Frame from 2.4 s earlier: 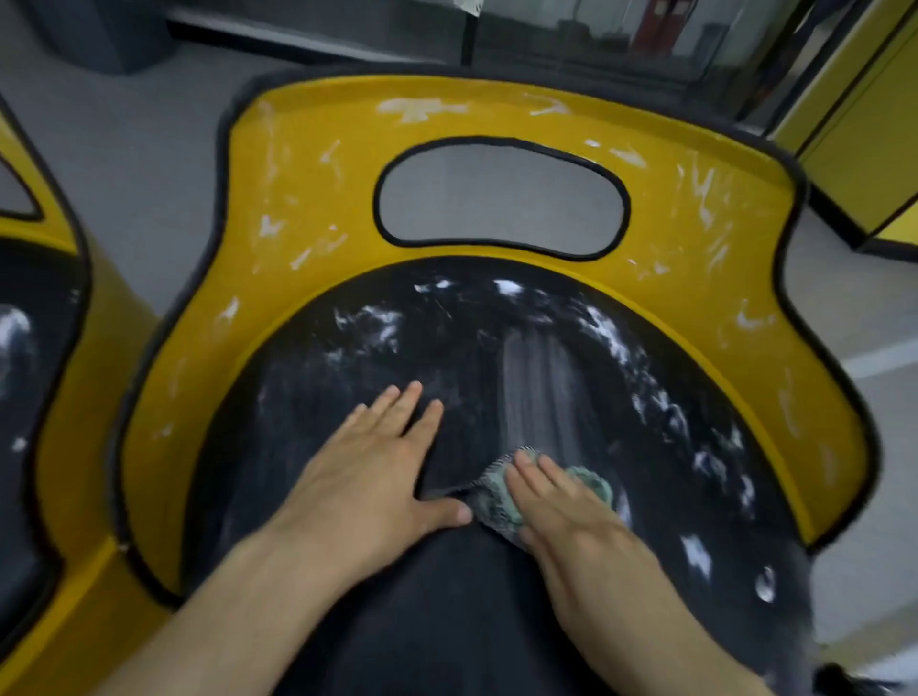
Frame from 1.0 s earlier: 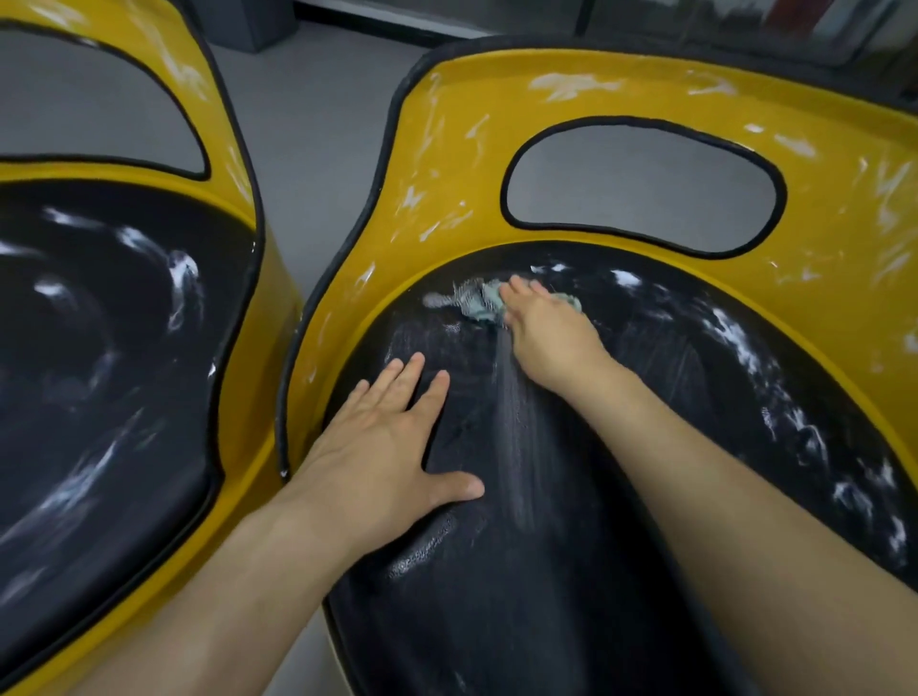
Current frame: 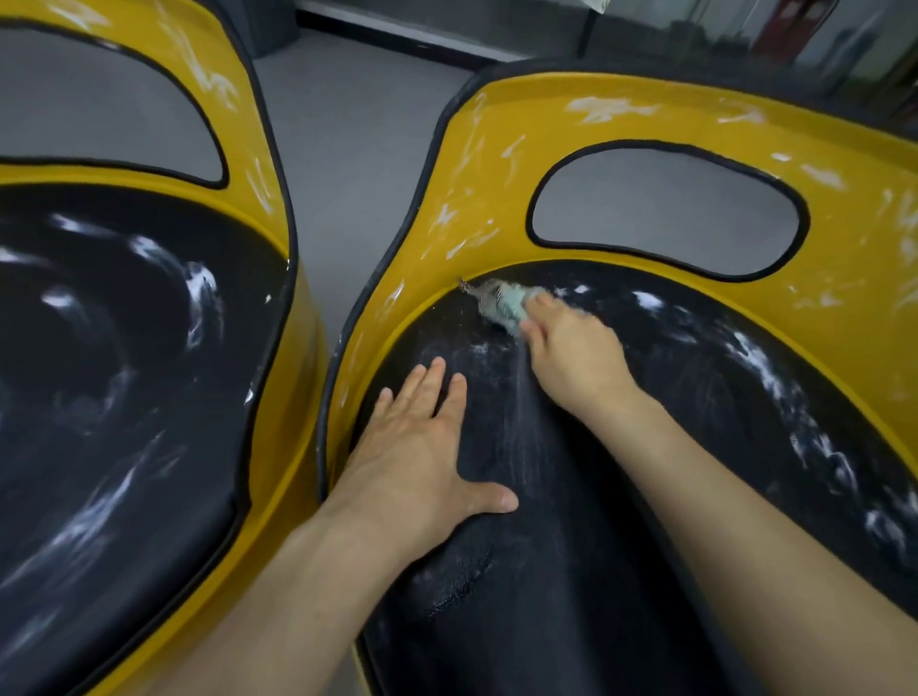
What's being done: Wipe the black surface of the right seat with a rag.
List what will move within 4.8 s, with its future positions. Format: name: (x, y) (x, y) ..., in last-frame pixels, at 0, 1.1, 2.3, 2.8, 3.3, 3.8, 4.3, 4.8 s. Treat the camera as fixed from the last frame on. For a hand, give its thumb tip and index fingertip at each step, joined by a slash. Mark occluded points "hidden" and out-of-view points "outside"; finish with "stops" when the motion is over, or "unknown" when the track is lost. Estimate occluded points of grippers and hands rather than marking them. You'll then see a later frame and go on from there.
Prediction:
green and gray rag: (509, 304) (485, 289) (468, 329) (484, 285) (425, 355) (424, 463) (457, 515) (624, 289)
left hand: (518, 487)/(460, 353) (519, 479)/(439, 352) (507, 498)/(438, 390) (506, 526)/(442, 409) (543, 590)/(484, 456) (579, 638)/(554, 516) outside/(574, 616) (591, 628)/(583, 487)
right hand: (525, 320)/(528, 308) (509, 303)/(489, 282) (484, 339)/(464, 311) (507, 304)/(489, 283) (447, 355)/(410, 331) (467, 453)/(403, 440) (489, 512)/(425, 501) (651, 309)/(635, 281)

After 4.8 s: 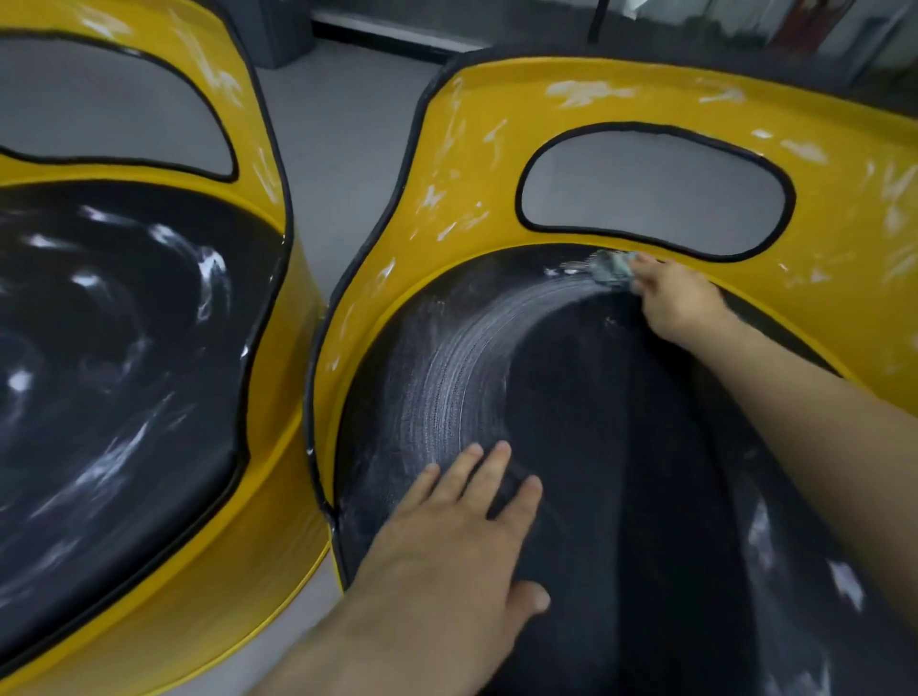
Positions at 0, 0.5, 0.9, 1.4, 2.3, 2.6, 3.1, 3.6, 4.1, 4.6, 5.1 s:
green and gray rag: (614, 268) (549, 294) (543, 267) (588, 329) (647, 379) (615, 272) (632, 339) (645, 354) (637, 320) (608, 270) (627, 264)
left hand: (557, 567)/(554, 441) (534, 429)/(493, 335) (558, 399)/(507, 311) (590, 366)/(538, 276) (599, 384)/(575, 297) (620, 387)/(586, 297) (625, 387)/(587, 294) stops
right hand: (640, 287)/(626, 261) (566, 306)/(546, 279) (574, 284)/(552, 258) (599, 341)/(573, 306) (669, 418)/(633, 370) (626, 295)/(606, 275) (636, 362)/(621, 345) (654, 380)/(626, 351) (652, 341)/(632, 332) (634, 292)/(621, 287) (668, 285)/(646, 275)

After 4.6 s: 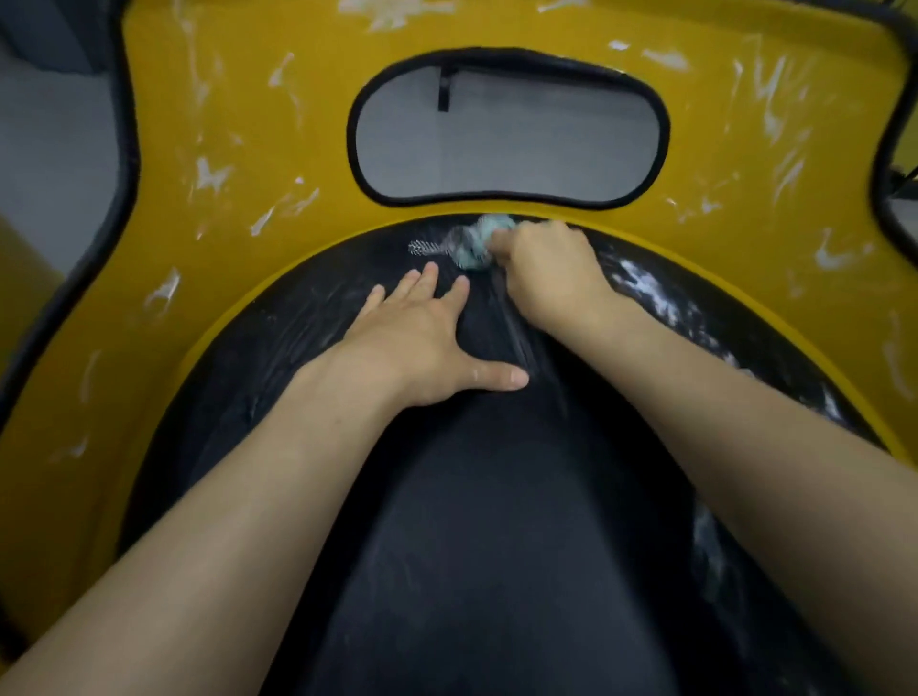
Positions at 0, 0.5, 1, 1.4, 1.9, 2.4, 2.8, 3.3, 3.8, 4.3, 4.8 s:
green and gray rag: (485, 240) (508, 230) (514, 251) (571, 322) (579, 307) (492, 232) (586, 352) (533, 274) (529, 235) (611, 291) (647, 329)
left hand: (527, 378)/(465, 272) (527, 378)/(467, 270) (537, 351)/(473, 261) (535, 332)/(479, 256) (527, 323)/(480, 263) (496, 315)/(462, 262) (487, 310)/(467, 263) (492, 325)/(470, 270) (490, 333)/(475, 269) (582, 365)/(534, 286) (706, 434)/(609, 304)
right hand: (519, 261)/(504, 258) (555, 246)/(531, 239) (508, 263)/(503, 228) (556, 363)/(551, 295) (571, 336)/(546, 284) (478, 243)/(477, 210) (595, 395)/(551, 321) (526, 290)/(519, 253) (533, 241)/(532, 213) (617, 294)/(610, 257) (654, 341)/(637, 281)

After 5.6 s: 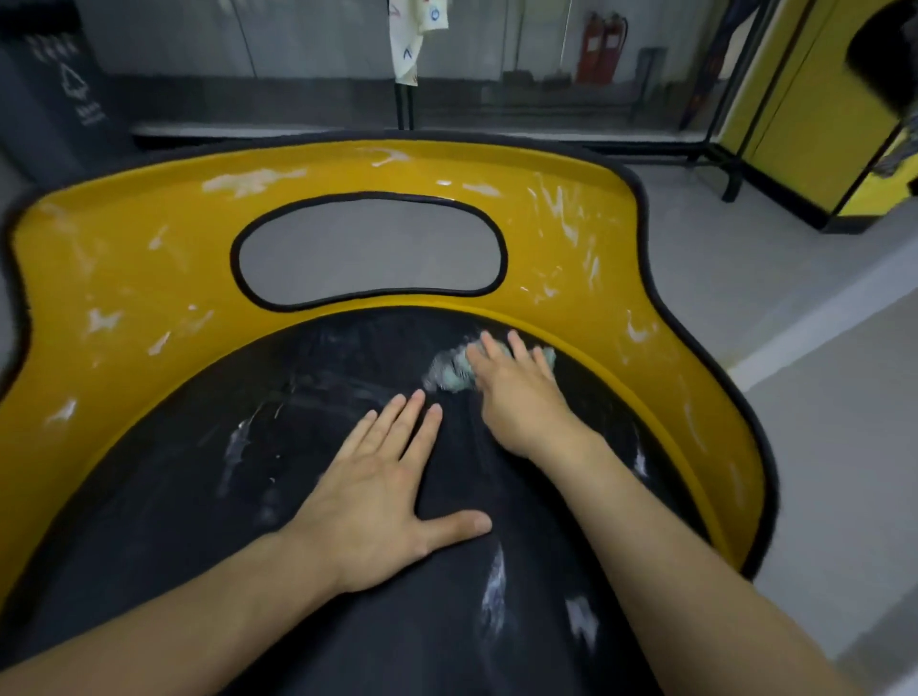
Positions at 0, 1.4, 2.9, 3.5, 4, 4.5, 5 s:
green and gray rag: (480, 366) (531, 463) (506, 433) (461, 367) (464, 365) (465, 337) (474, 376)
left hand: (487, 514)/(436, 391) (475, 472)/(491, 407) (447, 443)/(423, 368) (446, 442)/(424, 369) (447, 443)/(426, 370) (451, 445)/(424, 371) (454, 450)/(423, 372)
right hand: (494, 377)/(473, 331) (589, 461)/(565, 410) (517, 503)/(503, 456) (466, 385)/(467, 339) (454, 380)/(473, 339) (471, 348)/(476, 316) (482, 385)/(489, 340)

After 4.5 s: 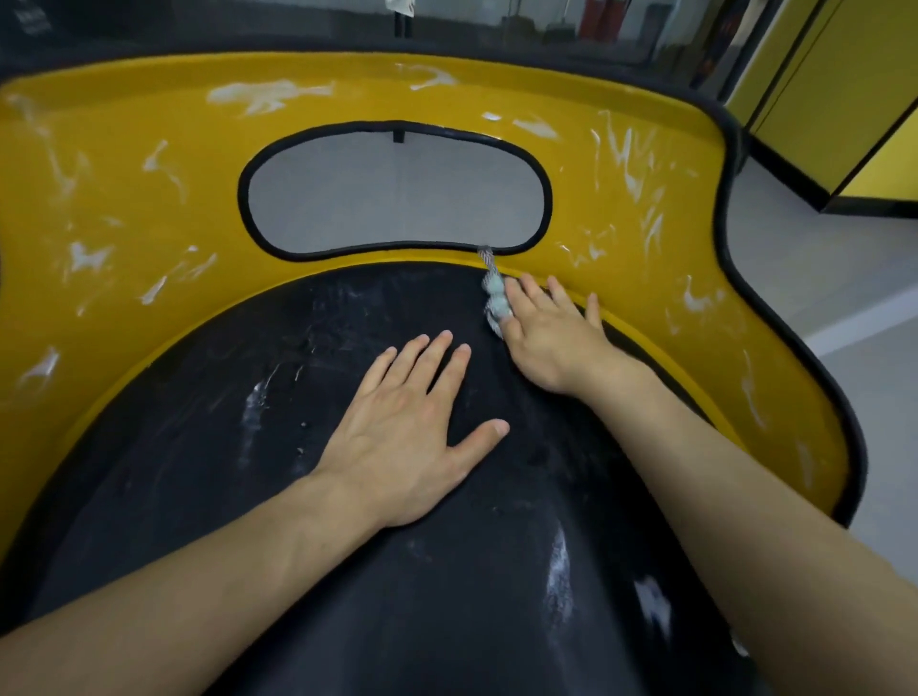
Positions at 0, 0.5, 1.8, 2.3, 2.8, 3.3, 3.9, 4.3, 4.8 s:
green and gray rag: (501, 299) (516, 341) (483, 286) (483, 290) (508, 357) (528, 567) (537, 431) (565, 637) (555, 602)
left hand: (504, 415)/(466, 333) (509, 420)/(463, 335) (509, 423)/(468, 331) (506, 422)/(467, 333) (503, 421)/(466, 335) (493, 414)/(465, 339) (483, 556)/(468, 421) (500, 615)/(474, 441) (505, 647)/(470, 446)
right hand: (509, 310)/(511, 275) (529, 350)/(533, 301) (489, 297)/(498, 261) (493, 302)/(498, 265) (521, 371)/(521, 319) (536, 650)/(532, 545) (545, 471)/(534, 402) outside/(567, 600) (572, 685)/(554, 564)

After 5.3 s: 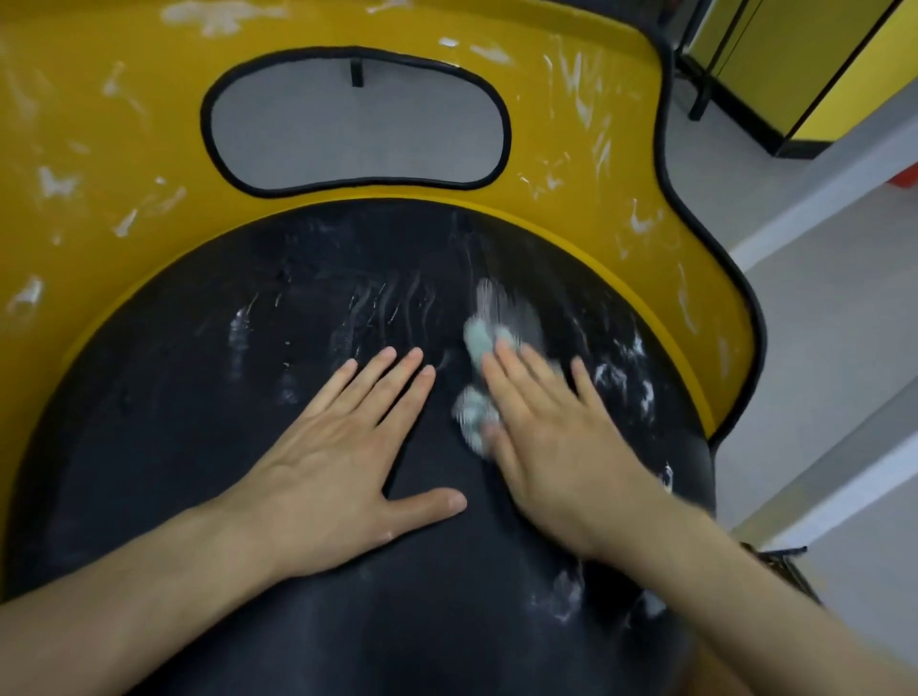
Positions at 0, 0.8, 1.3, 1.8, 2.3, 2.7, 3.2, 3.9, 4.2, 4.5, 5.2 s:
green and gray rag: (486, 376) (551, 450) (578, 471) (563, 515) (554, 553) (560, 554) (591, 467) (604, 369) (619, 391) (605, 327) (580, 374)
left hand: (468, 491)/(431, 347) (495, 474)/(471, 346) (493, 472)/(469, 345) (513, 489)/(487, 364) (489, 525)/(477, 390) (493, 537)/(481, 396) (501, 536)/(488, 400) (524, 508)/(505, 379) (526, 506)/(505, 378) (525, 506)/(507, 379) (537, 495)/(507, 370)
right hand: (490, 422)/(488, 355) (567, 497)/(556, 429) (572, 531)/(572, 455) (554, 579)/(564, 488) (533, 626)/(549, 530) (538, 611)/(553, 530) (575, 522)/(593, 450) (595, 389)/(621, 338) (610, 428)/(642, 368) (596, 341)/(621, 304) (570, 406)/(593, 347)

